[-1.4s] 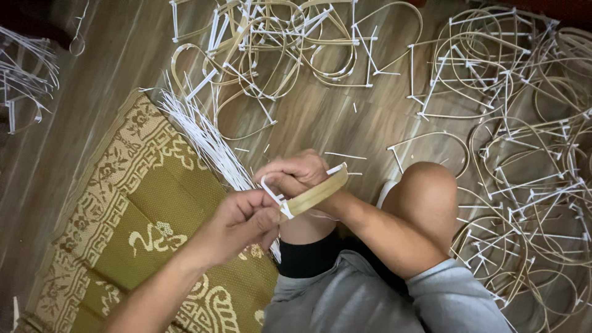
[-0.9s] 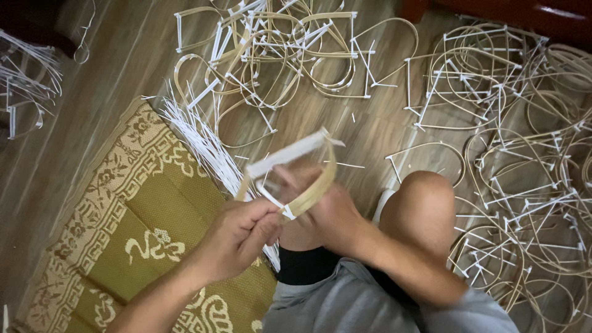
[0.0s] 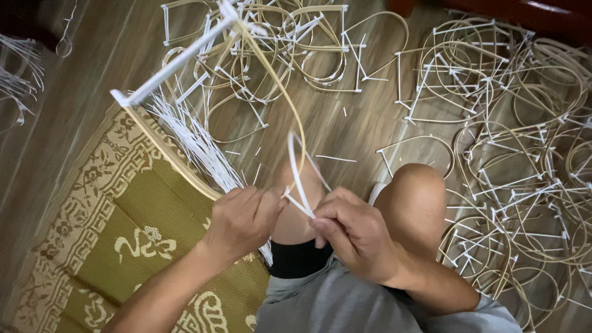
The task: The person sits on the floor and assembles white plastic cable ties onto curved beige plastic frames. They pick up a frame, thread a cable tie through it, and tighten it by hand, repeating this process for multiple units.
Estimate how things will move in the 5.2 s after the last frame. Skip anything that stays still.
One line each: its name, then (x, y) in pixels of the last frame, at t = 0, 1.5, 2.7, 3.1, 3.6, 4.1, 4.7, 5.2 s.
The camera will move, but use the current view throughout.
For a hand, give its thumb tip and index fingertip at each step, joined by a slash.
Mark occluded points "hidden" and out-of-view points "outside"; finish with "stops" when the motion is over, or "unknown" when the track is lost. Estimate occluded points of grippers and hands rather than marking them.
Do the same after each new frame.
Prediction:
left hand: (285, 201)/(270, 206) (286, 202)/(278, 209) (292, 205)/(293, 223) (293, 211)/(299, 221) (281, 201)/(289, 209) (280, 198)/(276, 213) (269, 182)/(259, 201) (288, 198)/(276, 205)
right hand: (316, 223)/(316, 225) (298, 221)/(293, 209) (321, 231)/(313, 205) (281, 197)/(275, 189) (274, 205)/(267, 203) (292, 226)/(290, 219) (319, 277)/(305, 268) (296, 209)/(293, 219)

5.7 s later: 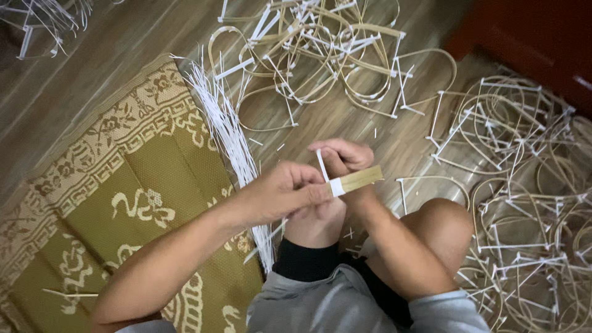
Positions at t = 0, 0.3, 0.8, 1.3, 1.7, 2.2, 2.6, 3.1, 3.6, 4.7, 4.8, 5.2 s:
left hand: (329, 190)/(327, 203) (330, 185)/(333, 201) (342, 195)/(343, 209) (329, 176)/(332, 189) (330, 176)/(313, 190) (330, 175)/(313, 189) (329, 183)/(313, 190) (326, 189)/(327, 203) (331, 186)/(335, 201) (329, 185)/(338, 180) (330, 186)/(339, 182) (326, 181)/(328, 185)
right hand: (322, 148)/(314, 146) (323, 191)/(320, 164) (334, 180)/(329, 170) (326, 225)/(327, 220) (300, 279)/(299, 271) (336, 218)/(342, 189) (330, 200)/(324, 201) (314, 137)/(308, 136) (361, 205)/(359, 180) (350, 195)/(342, 186) (351, 200)/(342, 188) (345, 196)/(334, 187)

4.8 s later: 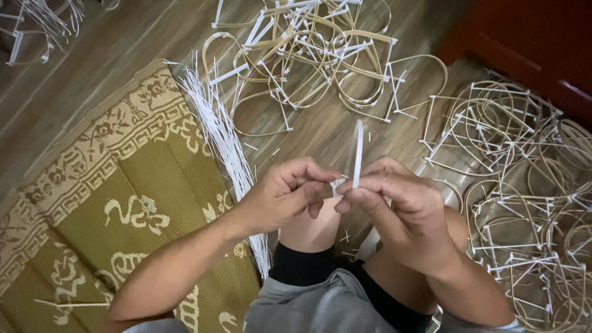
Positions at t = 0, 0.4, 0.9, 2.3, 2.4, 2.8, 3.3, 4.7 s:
left hand: (326, 189)/(335, 186) (322, 184)/(324, 189) (321, 184)/(333, 182) (317, 180)/(329, 170) (328, 185)/(330, 172) (345, 179)/(335, 165) (355, 193)/(344, 176) (359, 199)/(354, 175)
right hand: (347, 199)/(339, 188) (342, 197)/(331, 188) (367, 206)/(362, 198) (339, 191)/(338, 184) (338, 192)/(338, 185) (353, 194)/(347, 184) (394, 184)/(394, 161) (373, 200)/(366, 187)

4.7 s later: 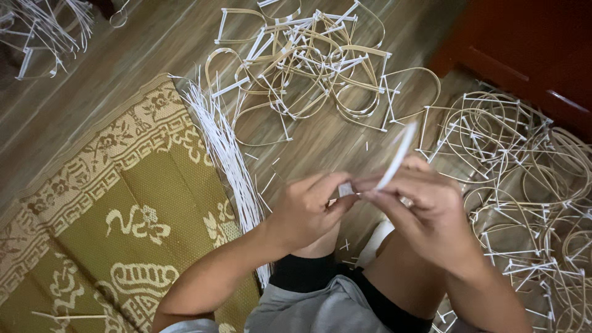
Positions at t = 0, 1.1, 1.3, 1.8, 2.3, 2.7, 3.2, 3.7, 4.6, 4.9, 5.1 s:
left hand: (354, 201)/(349, 178) (338, 194)/(336, 206) (341, 194)/(338, 206) (339, 193)/(336, 206) (336, 211)/(338, 195) (340, 203)/(342, 183) (345, 211)/(347, 191) (340, 209)/(345, 191) (329, 203)/(321, 181) (326, 203)/(322, 186) (325, 204)/(322, 188)
right hand: (368, 201)/(361, 188) (372, 235)/(364, 230) (351, 247)/(346, 241) (338, 237)/(331, 232) (337, 223)/(337, 219) (321, 249)/(316, 244) (364, 169)/(351, 146) (332, 186)/(323, 165) (353, 225)/(364, 213) (353, 226)/(366, 217) (356, 225)/(369, 216)

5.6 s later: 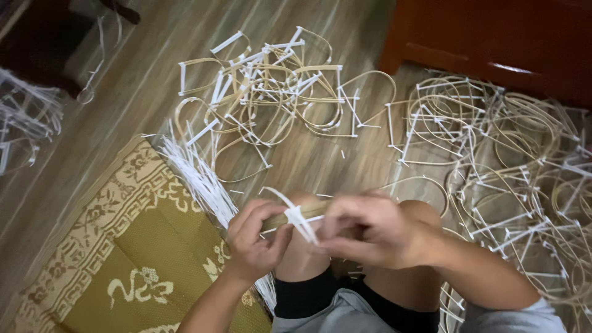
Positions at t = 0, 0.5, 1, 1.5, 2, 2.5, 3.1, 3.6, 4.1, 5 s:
left hand: (293, 221)/(283, 207) (300, 218)/(291, 207) (306, 226)/(298, 211) (298, 216)/(289, 204) (298, 212)/(288, 200) (301, 213)/(292, 201) (293, 213)/(284, 202) (305, 220)/(295, 207) (310, 224)/(300, 212) (314, 223)/(304, 212)
right hand: (331, 251)/(341, 240) (403, 201)/(389, 194) (326, 239)/(313, 212) (384, 274)/(381, 270) (424, 303)/(430, 294) (406, 282)/(403, 268) (392, 325)/(400, 328) (365, 253)/(361, 238) (334, 232)/(337, 223) (331, 230)/(336, 221)

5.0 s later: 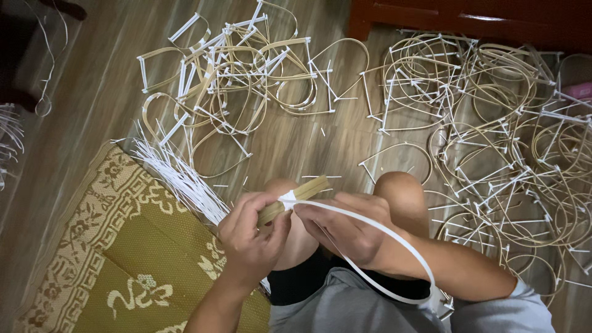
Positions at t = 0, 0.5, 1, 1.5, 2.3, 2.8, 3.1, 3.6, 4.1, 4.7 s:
left hand: (287, 207)/(274, 198) (287, 208)/(274, 197) (290, 209)/(277, 199) (286, 211)/(274, 199) (283, 211)/(271, 198) (284, 215)/(273, 201) (288, 218)/(279, 204) (293, 226)/(286, 211) (296, 231)/(289, 219) (298, 229)/(296, 220)
right hand: (302, 213)/(303, 203) (302, 213)/(301, 205) (298, 216)/(299, 205) (302, 216)/(303, 210) (300, 216)/(302, 209) (306, 204)/(298, 187) (302, 202)/(297, 188) (331, 170)/(327, 157) (325, 201)/(315, 189) (308, 143)/(303, 144)

